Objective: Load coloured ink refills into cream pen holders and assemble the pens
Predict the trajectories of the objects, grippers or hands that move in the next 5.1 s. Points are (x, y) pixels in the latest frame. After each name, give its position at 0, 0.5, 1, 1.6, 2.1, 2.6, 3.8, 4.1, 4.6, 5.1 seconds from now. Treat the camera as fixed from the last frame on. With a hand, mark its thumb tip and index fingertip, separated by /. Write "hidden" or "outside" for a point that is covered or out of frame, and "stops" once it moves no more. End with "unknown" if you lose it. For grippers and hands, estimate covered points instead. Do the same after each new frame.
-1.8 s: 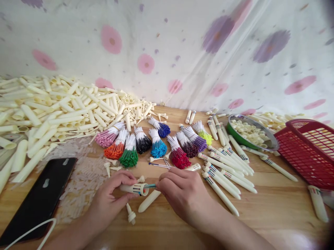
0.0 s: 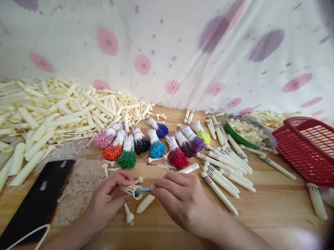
cream slotted pen holder: (131, 190) (132, 189) (125, 182) (122, 177) (126, 181) (127, 181) (130, 183) (129, 183) (133, 185) (133, 185)
thin teal tool: (148, 190) (147, 188) (150, 179) (152, 174) stops
bundle of red refills: (176, 155) (176, 155) (176, 155) (176, 155) (175, 155) (170, 152) (166, 146) stops
red-tipped refill: hidden hidden hidden hidden hidden hidden (156, 183) (156, 184) (149, 185) (146, 184)
left hand: (129, 190)/(130, 188) (127, 188)/(128, 188) (125, 181)/(122, 181) (126, 178)/(119, 178) (129, 181)/(122, 181) (129, 182)/(123, 181) (121, 182)/(126, 183) (120, 181)/(125, 183) (124, 183)/(130, 185) (125, 183)/(131, 186)
right hand: (156, 193)/(155, 199) (153, 196)/(153, 198) (158, 180)/(156, 179) (183, 147)/(185, 152) (179, 153)/(181, 158) (174, 150)/(178, 156) (175, 183)/(187, 191) (172, 181)/(186, 189) (159, 184)/(169, 193) (155, 180)/(167, 188)

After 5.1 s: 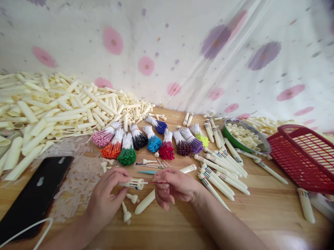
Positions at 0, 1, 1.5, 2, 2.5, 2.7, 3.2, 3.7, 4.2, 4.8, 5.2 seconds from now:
cream slotted pen holder: (131, 183) (125, 179) (126, 179) (127, 180) (129, 182) (129, 181) (131, 179) stops
thin teal tool: (150, 173) (150, 176) (150, 178) (148, 178) (146, 180) (147, 181) (155, 178) stops
red-tipped refill: (146, 183) (132, 177) (134, 178) (136, 178) hidden hidden hidden hidden hidden hidden hidden
dark maroon-tipped refill: hidden hidden hidden hidden hidden hidden hidden hidden (177, 147) (160, 179) (160, 177)
left hand: (124, 181)/(130, 184) (123, 179)/(121, 178) (124, 179)/(123, 179) (125, 181)/(124, 179) (123, 181)/(126, 182) (122, 180)/(126, 181) (130, 181)/(130, 176) (130, 181)/(132, 178) (131, 181)/(131, 178) (129, 181)/(129, 178) (128, 181)/(128, 180)
right hand: (155, 178)/(166, 188) (150, 173)/(151, 172) (152, 179)/(153, 178) (151, 178)/(152, 180) (150, 181)/(151, 185) (153, 181)/(152, 184) (155, 172)/(161, 170) (182, 145)/(186, 150) (182, 156)/(188, 161) (177, 187)/(181, 191) (175, 174)/(180, 178)

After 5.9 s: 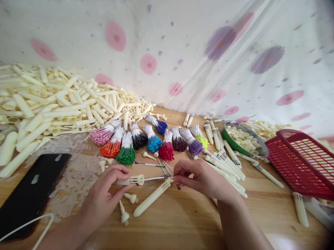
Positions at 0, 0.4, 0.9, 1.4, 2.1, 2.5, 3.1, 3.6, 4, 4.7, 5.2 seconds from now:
dark maroon-tipped refill: (158, 178) (154, 180) (158, 180) (157, 181) (154, 181) (151, 181) (147, 181) hidden hidden hidden hidden
left hand: (127, 181)/(128, 180) (129, 182)/(130, 181) (130, 182)/(132, 181) (130, 183)/(133, 181) (130, 183)/(132, 183) (132, 184)/(134, 183) (130, 183)/(131, 181) (130, 182)/(131, 182) (127, 181)/(131, 183) (129, 183)/(134, 184) (129, 182)/(130, 183)
right hand: (173, 178)/(177, 181) (170, 181)/(172, 184) (175, 178)/(178, 183) (172, 179)/(175, 183) (166, 181)/(168, 186) (157, 183)/(159, 188) (153, 183)/(148, 182) (151, 183)/(145, 183) (146, 185)/(142, 186) (148, 186)/(144, 195) (158, 170)/(153, 171)

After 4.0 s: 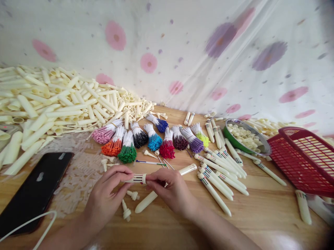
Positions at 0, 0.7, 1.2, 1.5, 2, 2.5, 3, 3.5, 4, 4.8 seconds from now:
purple-tipped refill: hidden hidden hidden hidden hidden hidden hidden (193, 147) (165, 184) (158, 189)
left hand: (128, 178)/(132, 180) (130, 181)/(135, 181) (130, 179)/(131, 180) (131, 179)/(132, 176) (133, 180)/(133, 179) (134, 183)/(134, 181) (133, 183)/(134, 181) (131, 182)/(132, 179) (126, 180)/(131, 180) (129, 183)/(134, 186)
right hand: (147, 182)/(143, 183) (149, 183)/(145, 192) (158, 168)/(153, 168) (205, 134)/(206, 139) (192, 146)/(194, 148) (192, 143)/(192, 149) (191, 146)/(191, 151) (196, 153)/(192, 155) (182, 190)/(194, 197) (168, 194)/(179, 199)

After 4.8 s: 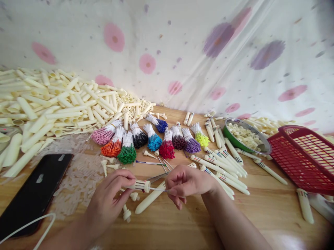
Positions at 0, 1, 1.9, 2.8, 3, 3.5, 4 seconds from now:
cream slotted pen holder: (136, 185) (134, 183) (133, 181) (133, 179) (132, 179) (131, 177) (140, 178)
purple-tipped refill: (158, 190) (149, 183) (145, 181) hidden hidden hidden hidden
left hand: (129, 184)/(134, 187) (128, 182)/(132, 184) (128, 180)/(129, 182) (124, 180)/(131, 179) (124, 180)/(132, 179) (122, 180)/(130, 181) (136, 183)/(139, 169)
right hand: (168, 194)/(179, 199) (154, 179)/(150, 188) (156, 183)/(147, 183) (144, 180)/(141, 181) (144, 180)/(142, 181) (147, 186)/(143, 182) (149, 172)/(149, 177)

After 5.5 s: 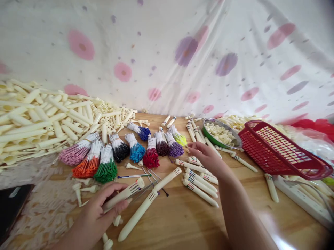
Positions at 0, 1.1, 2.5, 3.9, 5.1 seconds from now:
cream slotted pen holder: (125, 194) (131, 204) (114, 186) (125, 209) (126, 200)
thin teal tool: (144, 190) (144, 190) (140, 194) (151, 194) (150, 195)
yellow-tipped refill: (185, 147) (158, 194) (128, 175) (137, 202) (139, 197)
left hand: (125, 196)/(129, 187) (127, 209)/(137, 196) (115, 190)/(118, 181) (122, 210)/(134, 199) (123, 207)/(128, 193)
right hand: (187, 150)/(192, 156) (169, 191)/(174, 189) (145, 188)/(151, 190) (159, 195)/(155, 192) (157, 196)/(154, 196)

